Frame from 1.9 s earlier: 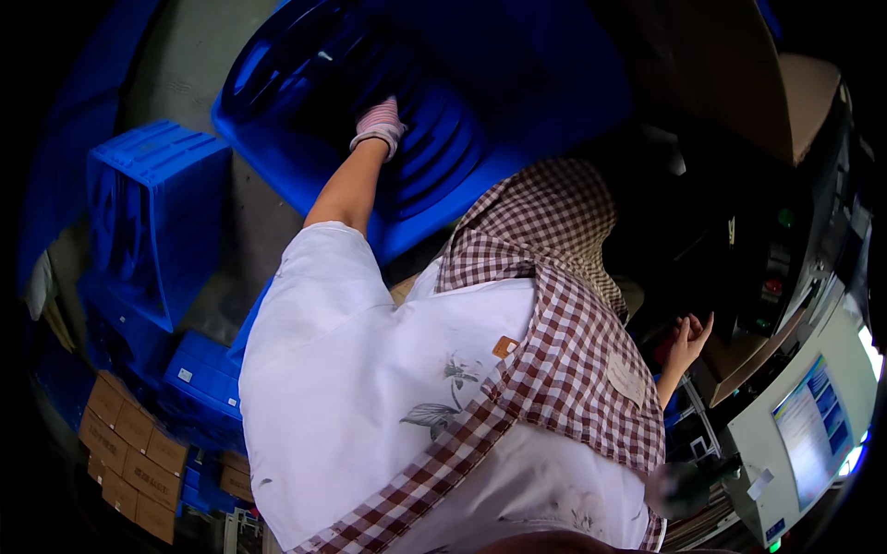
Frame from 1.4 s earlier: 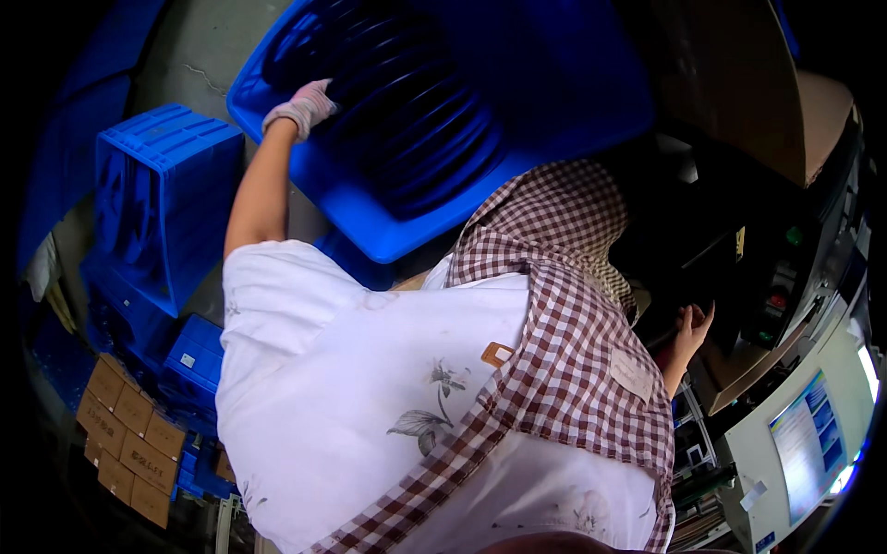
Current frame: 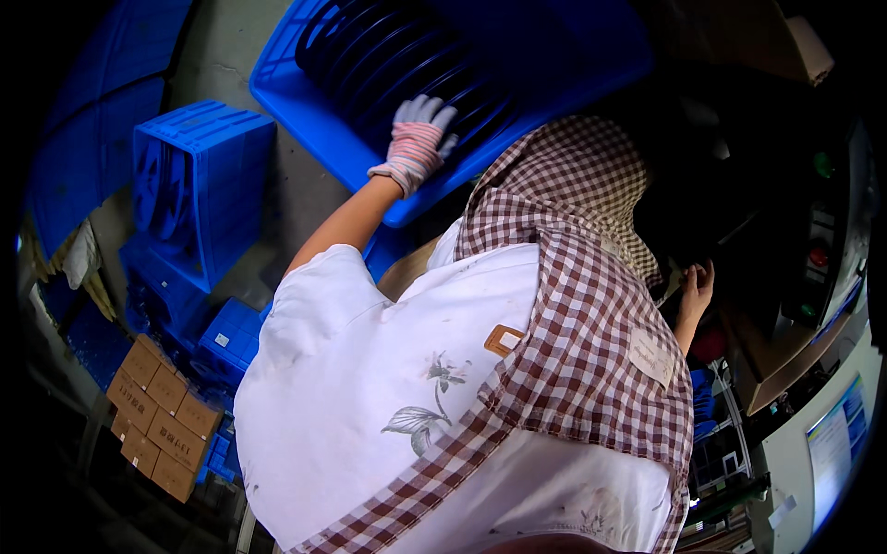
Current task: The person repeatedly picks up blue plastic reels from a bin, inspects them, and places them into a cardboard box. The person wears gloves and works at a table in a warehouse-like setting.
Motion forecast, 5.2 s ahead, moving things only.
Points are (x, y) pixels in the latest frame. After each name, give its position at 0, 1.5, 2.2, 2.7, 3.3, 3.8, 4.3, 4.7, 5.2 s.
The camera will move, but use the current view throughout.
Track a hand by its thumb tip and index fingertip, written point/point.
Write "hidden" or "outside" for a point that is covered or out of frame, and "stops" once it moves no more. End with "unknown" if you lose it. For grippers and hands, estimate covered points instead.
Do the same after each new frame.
blue plastic reel: hidden hidden hidden hidden (777, 90) (354, 47) (467, 120) (547, 120) (428, 166)
left hand: (451, 138)/(453, 109) (378, 109)/(378, 101) (430, 79)/(427, 66) (717, 76)/(751, 74) unknown
right hand: (691, 267)/(706, 258) (679, 222)/(686, 218) (688, 209)/(697, 205) (692, 258)/(705, 245) (670, 272)/(686, 258) (683, 227)/(692, 203) (653, 128)/(663, 100) (691, 186)/(704, 174) (480, 171)/(463, 166)

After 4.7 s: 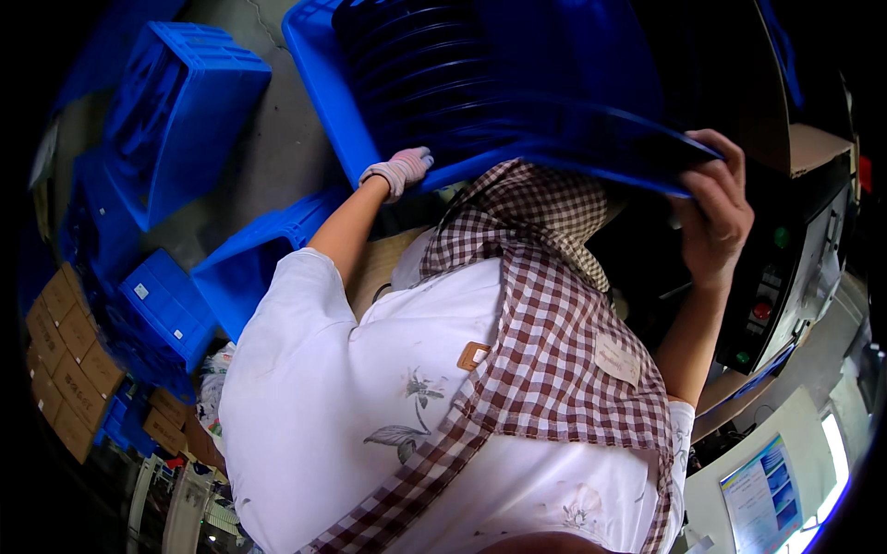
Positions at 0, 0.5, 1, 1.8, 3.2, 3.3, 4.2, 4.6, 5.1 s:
blue plastic reel: (582, 138) (447, 165) (504, 171) (504, 171) (504, 171) (504, 171) hidden hidden hidden
blue plastic reel half with wide openings: hidden hidden hidden outside (765, 124) (756, 118) (739, 258) (745, 326) (719, 352)
blue plastic reel half: (727, 385) (727, 385) (727, 385) (727, 385) (704, 391) (710, 410) (675, 398) (684, 383) (682, 403)
left hand: (428, 161)/(429, 155) (411, 124)/(419, 135) (455, 127)/(450, 119) (713, 13)/(736, 7) (700, 142)/(717, 134) (718, 101)/(741, 89) (666, 275)/(700, 248) (688, 353)/(715, 335) (677, 383)/(724, 371)
right hand: (658, 186)/(668, 174) (476, 185)/(463, 178) (602, 221)/(601, 205) (639, 423)/(646, 416) (685, 395)/(698, 407) (687, 406)/(699, 420) (682, 412)/(678, 358) (651, 392)/(685, 414) (694, 397)/(716, 390)

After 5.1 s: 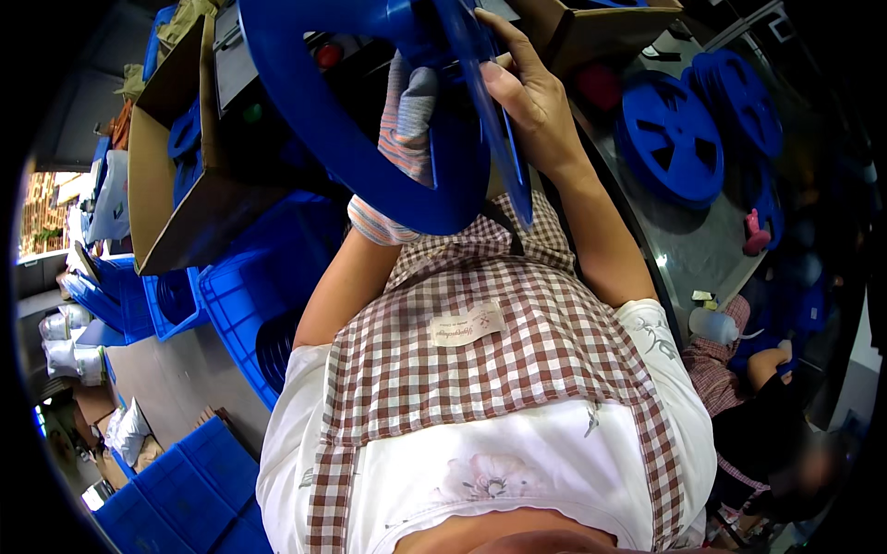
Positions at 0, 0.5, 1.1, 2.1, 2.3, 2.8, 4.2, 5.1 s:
blue plastic reel half with wide openings: (374, 90) (393, 108) (397, 104) (303, 4) outside outside (293, 1) (293, 1)
blue plastic reel half: (485, 97) (479, 94) (481, 81) outside outside outside outside outside
blue plastic reel half: hidden hidden hidden hidden hidden hidden outside (483, 83)
left hand: (467, 112)/(421, 43) (427, 76)/(404, 35) (413, 75)/(388, 38) (235, 43)/(235, 28) (226, 43)/(230, 29) (227, 58)/(237, 40) (430, 112)/(426, 81) (346, 14)/(371, 15)
right hand: (481, 71)/(484, 20) (458, 67)/(462, 19) (446, 62)/(449, 22) outside outside outside (646, 26)/(660, 20) (587, 66)/(533, 31)

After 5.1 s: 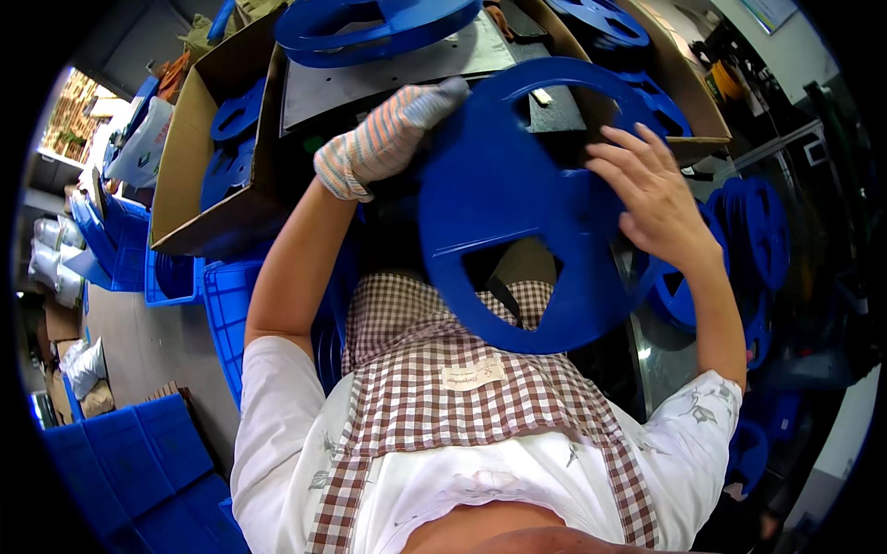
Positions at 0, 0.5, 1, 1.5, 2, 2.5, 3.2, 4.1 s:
blue plastic reel half with wide openings: (381, 30) (343, 144) (321, 271) (316, 370) (286, 355) (277, 374) (290, 353) (297, 183)
blue plastic reel half: (377, 11) (342, 125) (323, 260) (323, 366) (313, 353) (292, 373) (305, 350) (325, 191)
blue plastic reel half: (547, 205) (727, 210) (598, 176) (329, 299) (496, 156) outside outside hidden
left hand: (453, 100)/(468, 98) (254, 44)/(254, 29) unknown
right hand: (637, 203)/(604, 163) (694, 262)/(686, 216) (586, 277)/(532, 209) (347, 331)/(333, 292) (500, 219)/(492, 184) outside outside (268, 216)/(256, 215)

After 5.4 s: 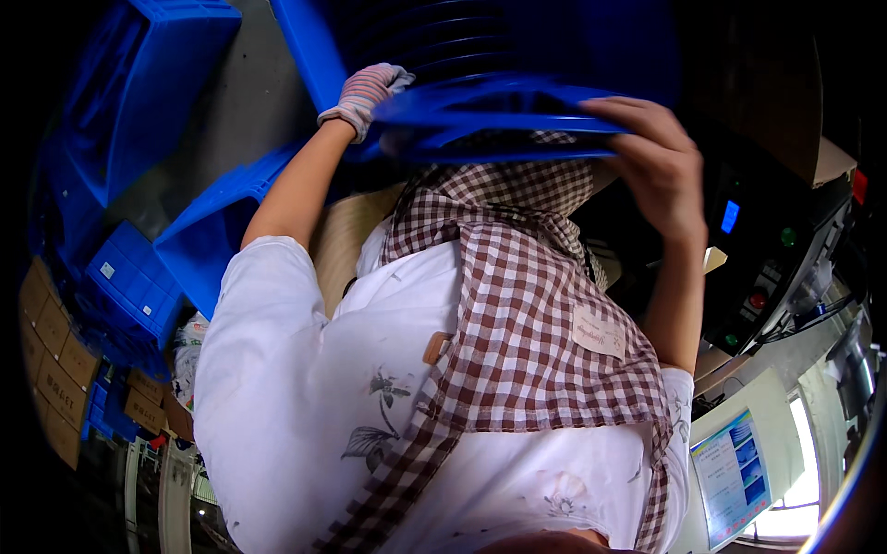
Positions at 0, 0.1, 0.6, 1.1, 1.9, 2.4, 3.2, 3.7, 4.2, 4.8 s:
blue plastic reel half with wide openings: (506, 101) (565, 94) (619, 19) outside outside outside outside outside hidden hidden
blue plastic reel half: (506, 138) (557, 118) (611, 46) outside outside outside outside outside hidden hidden
blue plastic reel: hidden hidden hidden hidden hidden hidden hidden (669, 249) (697, 146) (422, 151)
left hand: (402, 86)/(404, 79) (400, 77)/(404, 68) (420, 72)/(415, 52) (442, 92)/(432, 63) (460, 100)/(437, 57) (420, 96)/(398, 70) (393, 90)/(381, 62) (407, 74)/(410, 41) (403, 65)/(399, 43) (403, 75)/(407, 62)
right hand: (598, 149)/(605, 142) (667, 147)/(676, 142) (691, 57)/(699, 43) outside unknown

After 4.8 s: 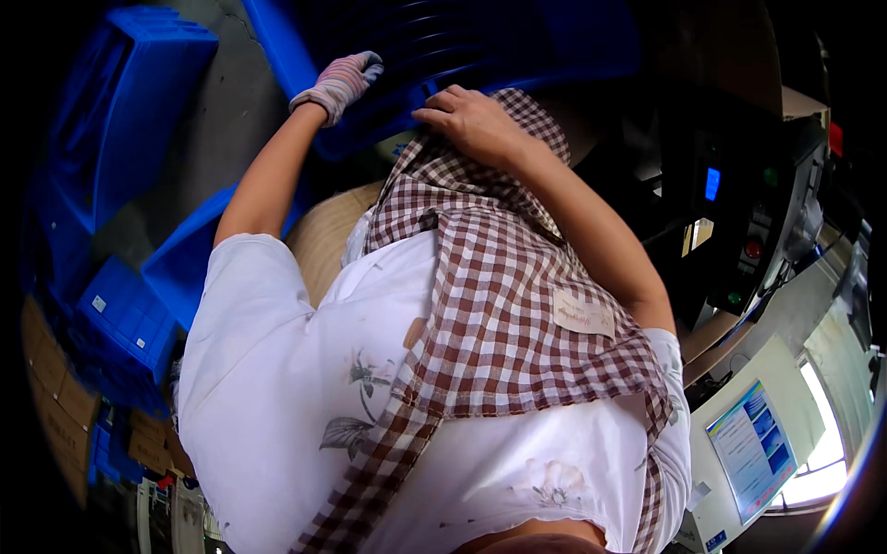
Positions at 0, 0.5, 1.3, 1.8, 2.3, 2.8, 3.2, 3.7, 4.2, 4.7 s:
blue plastic reel: (409, 108) (431, 73) (419, 73) stops
left hand: (376, 67)/(379, 55) (406, 92)/(400, 85) (346, 90)/(353, 72) (364, 70)/(363, 45) (353, 61)/(361, 47) outside outside outside outside (391, 75)/(389, 74)
right hand: (441, 114)/(427, 106) (545, 116)/(536, 97) (559, 135)/(552, 121) (560, 133)/(552, 118) (561, 124)/(552, 112) (569, 111)/(561, 103) (573, 109)/(566, 102) (575, 107)/(569, 99) (575, 110)/(570, 103) (568, 105)/(562, 99)

